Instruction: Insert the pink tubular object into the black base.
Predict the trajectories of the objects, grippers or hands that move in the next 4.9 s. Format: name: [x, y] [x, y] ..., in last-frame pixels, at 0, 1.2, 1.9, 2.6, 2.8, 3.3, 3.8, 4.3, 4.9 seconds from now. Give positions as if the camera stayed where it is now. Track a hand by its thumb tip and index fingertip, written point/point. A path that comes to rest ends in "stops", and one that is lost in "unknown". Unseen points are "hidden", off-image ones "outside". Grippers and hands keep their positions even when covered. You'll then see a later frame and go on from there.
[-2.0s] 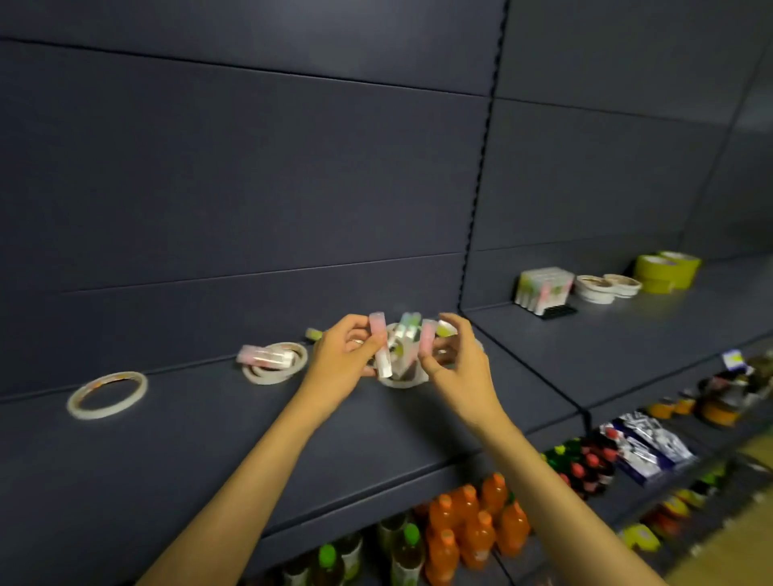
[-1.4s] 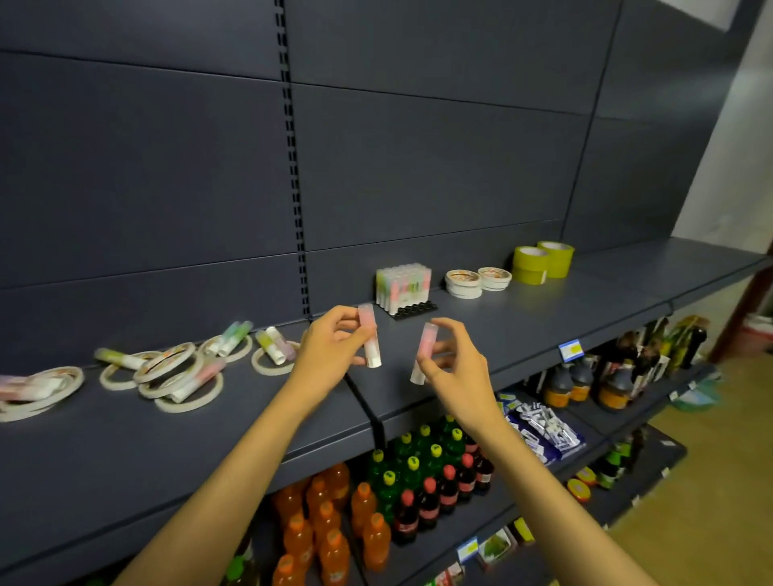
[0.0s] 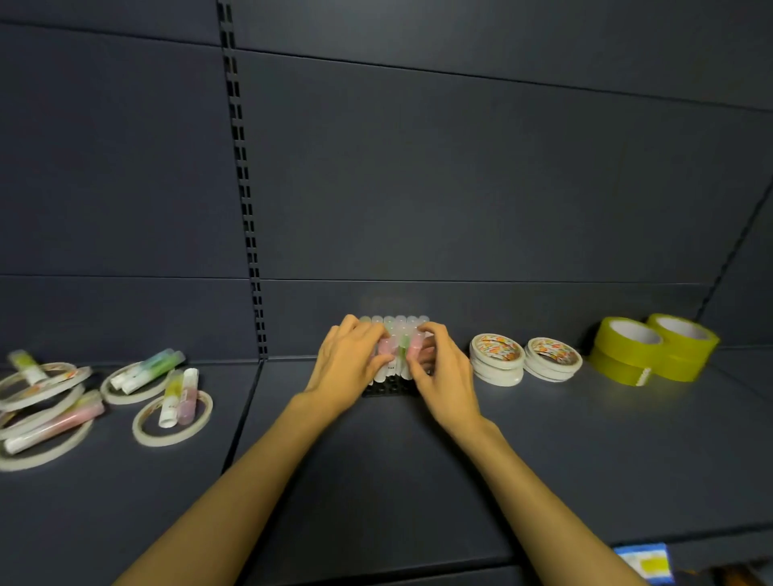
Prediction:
pink glue stick: [413, 355] [399, 360] [388, 368] hidden hidden hidden hidden hidden hidden
left hand: [391, 353]/[382, 341] [356, 373]/[379, 333] [136, 452]/[152, 403] outside outside outside outside outside outside
right hand: [408, 351]/[418, 332] [399, 366]/[398, 337] [276, 391]/[268, 368] outside outside outside outside outside outside

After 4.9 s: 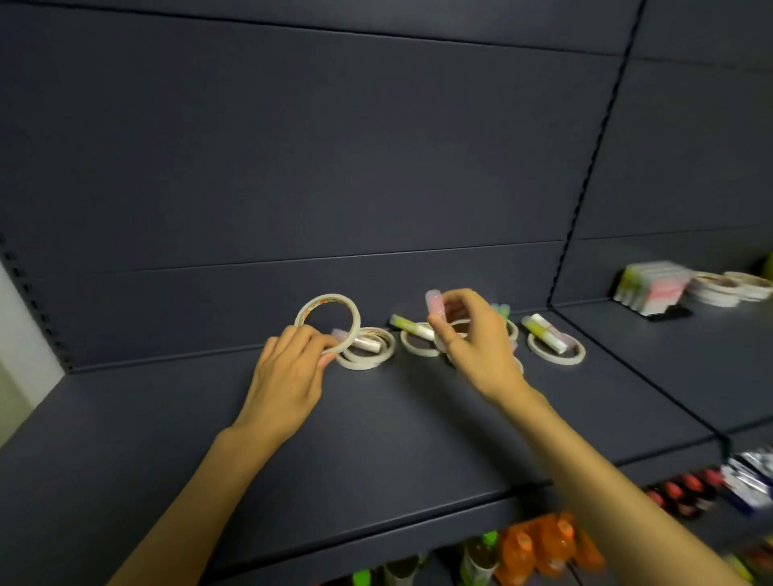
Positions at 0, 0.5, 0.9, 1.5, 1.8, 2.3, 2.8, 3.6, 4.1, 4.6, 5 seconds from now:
thin white tape roll: [327, 324] [606, 341] [728, 341] [674, 284] [640, 282] [629, 274] [663, 250] [753, 269] [761, 274] [751, 277] [751, 277]
pink glue stick: [437, 317] [736, 372] outside [746, 320] [702, 295] [671, 293] [671, 293] hidden hidden hidden hidden
left hand: [326, 354]/[333, 349] [620, 378]/[614, 373] [756, 375]/[743, 368] [698, 301]/[690, 301] [659, 297]/[660, 295] [651, 286]/[649, 283] [688, 261]/[686, 260] outside/[766, 273] outside/[770, 273] [754, 303]/[730, 292] [696, 369]/[660, 349]
right hand: [432, 300]/[435, 311] [757, 361]/[757, 361] outside [761, 310]/[762, 296] [719, 292]/[722, 277] [687, 289]/[687, 279] [691, 288]/[684, 277] outside outside [759, 298]/[751, 295] [687, 347]/[677, 343]

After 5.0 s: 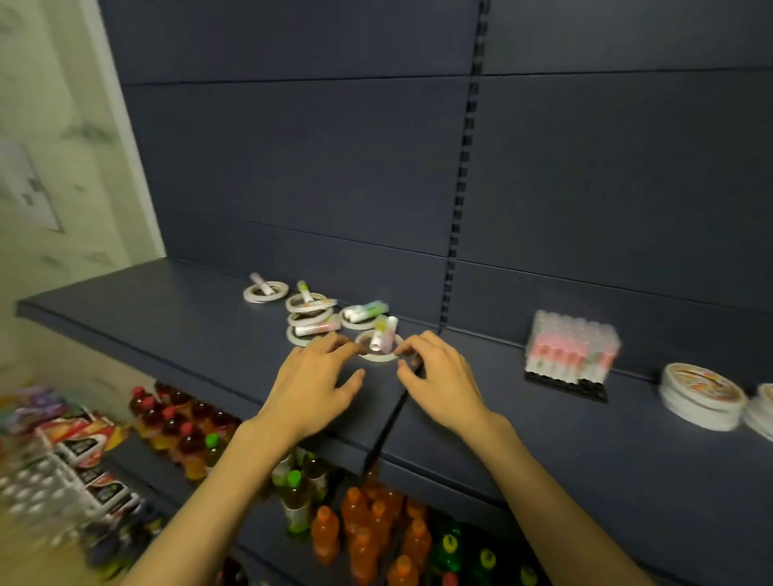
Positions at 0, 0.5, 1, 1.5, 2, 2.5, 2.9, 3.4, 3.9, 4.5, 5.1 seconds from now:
purplish-pink glue stick: [262, 284] [262, 284] [262, 284] [265, 286] [234, 266] [243, 258] [279, 257] [401, 326] [522, 376] [596, 351] [596, 360]
thin white tape roll: [269, 290] [269, 290] [269, 290] [269, 290] [269, 290] [269, 283] [328, 290] [476, 386] [613, 441] [699, 405] [721, 376]
left hand: [362, 370]/[364, 348] [223, 332]/[233, 315] [224, 289]/[232, 280] [258, 269]/[252, 286] [227, 251]/[231, 254] [242, 253]/[240, 248] [277, 253]/[275, 246] [400, 318]/[401, 310] [528, 366]/[523, 345] [615, 348]/[610, 332] [608, 357]/[595, 343]
right hand: [399, 362]/[396, 355] [265, 327]/[263, 322] [255, 284]/[256, 279] [263, 285]/[266, 284] [257, 292]/[261, 295] [256, 290]/[257, 289] [311, 305]/[312, 302] [463, 412]/[462, 408] [611, 470]/[610, 464] [712, 430]/[712, 428] [736, 398]/[733, 399]

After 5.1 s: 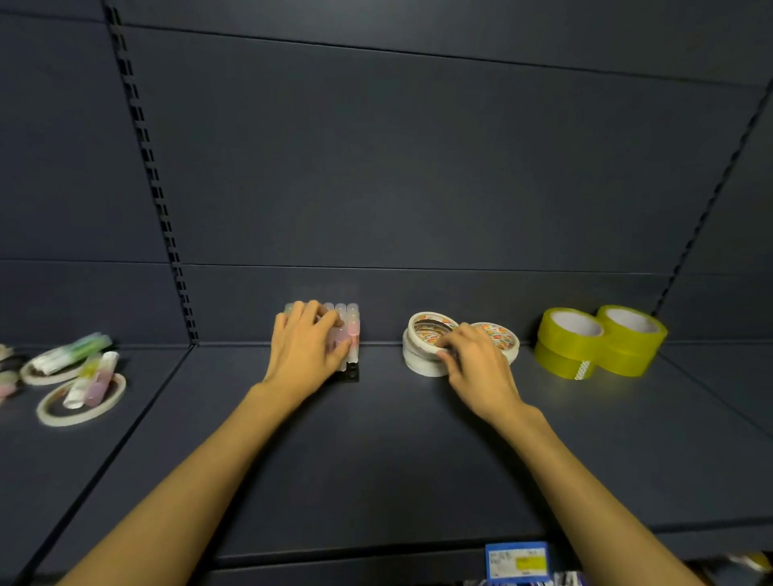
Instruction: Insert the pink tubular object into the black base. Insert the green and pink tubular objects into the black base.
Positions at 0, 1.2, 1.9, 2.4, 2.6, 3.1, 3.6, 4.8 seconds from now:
thin white tape roll: outside outside outside outside outside outside outside [258, 453]
thin white tape roll: outside outside outside outside outside outside outside [365, 547]
left hand: [346, 339]/[336, 328] [251, 388]/[253, 350] outside outside outside outside outside [229, 494]/[241, 484]
right hand: [440, 350]/[439, 351] [330, 370]/[320, 361] outside outside outside outside outside outside

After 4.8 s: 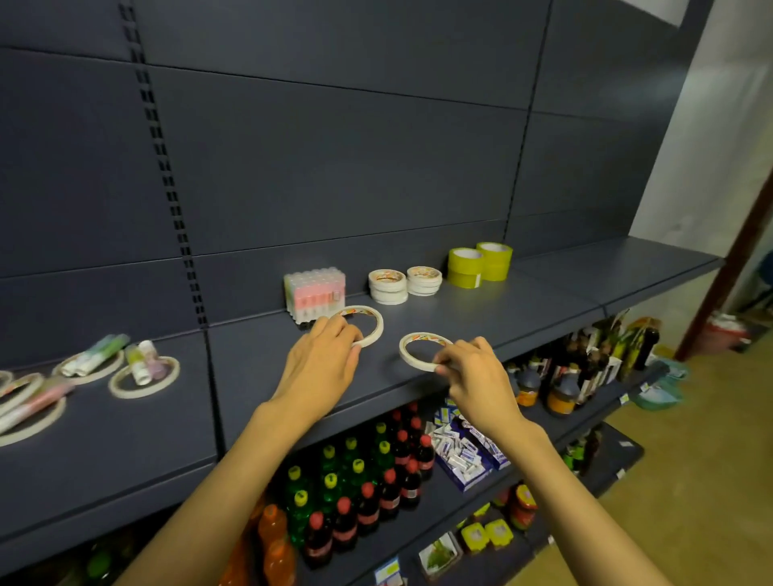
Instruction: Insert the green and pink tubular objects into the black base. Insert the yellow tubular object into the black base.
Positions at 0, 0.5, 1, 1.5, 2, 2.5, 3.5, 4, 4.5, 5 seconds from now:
thin white tape roll: [358, 326] [386, 288] [391, 270] [390, 275] stops
thin white tape roll: [426, 352] [443, 304] [432, 269] [421, 272] stops
left hand: [356, 344]/[358, 341] [390, 300]/[389, 299] [396, 280]/[394, 277] [394, 278]/[392, 278] [396, 278]/[390, 275] [343, 309]/[322, 303] outside outside outside outside
right hand: [439, 366]/[436, 365] [455, 314]/[454, 313] [441, 278]/[439, 276] [430, 277]/[428, 278] [424, 275]/[417, 272] [351, 302]/[341, 297] outside outside [37, 340]/[19, 339] [59, 365]/[55, 371]

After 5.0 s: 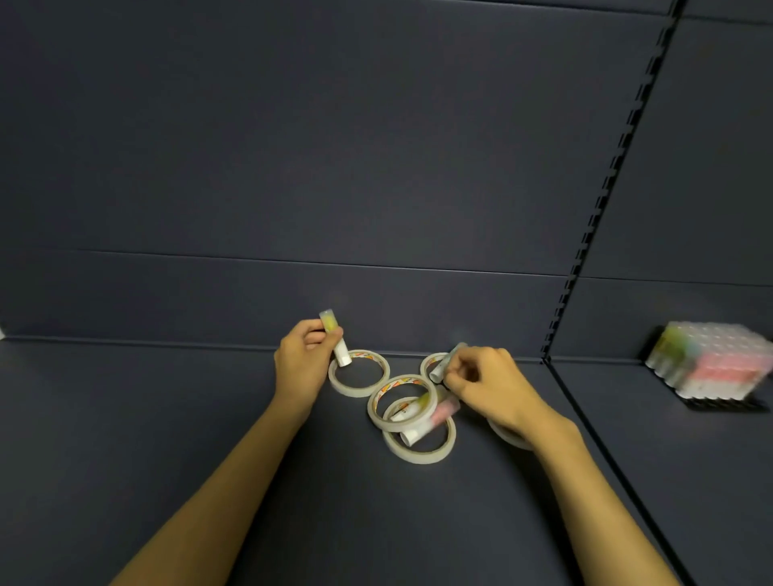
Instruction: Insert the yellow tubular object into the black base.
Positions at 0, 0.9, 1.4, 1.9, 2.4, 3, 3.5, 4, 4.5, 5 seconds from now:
yellow glue stick: [336, 338] [376, 341] [560, 381] outside outside [731, 380] [717, 381] stops
pink glue stick: [430, 420] [460, 368] [683, 434] outside outside outside outside outside [767, 375] [767, 375]
left hand: [338, 328]/[331, 324] [380, 332]/[377, 327] [574, 377]/[571, 371] outside outside [757, 376]/[752, 363] [729, 393]/[733, 377] [702, 399]/[715, 349] [694, 430]/[699, 397] [607, 448]/[597, 423]
right hand: [452, 378]/[451, 385] [470, 349]/[459, 356] [703, 421]/[700, 415] outside outside outside outside outside outside [712, 403]/[693, 378]

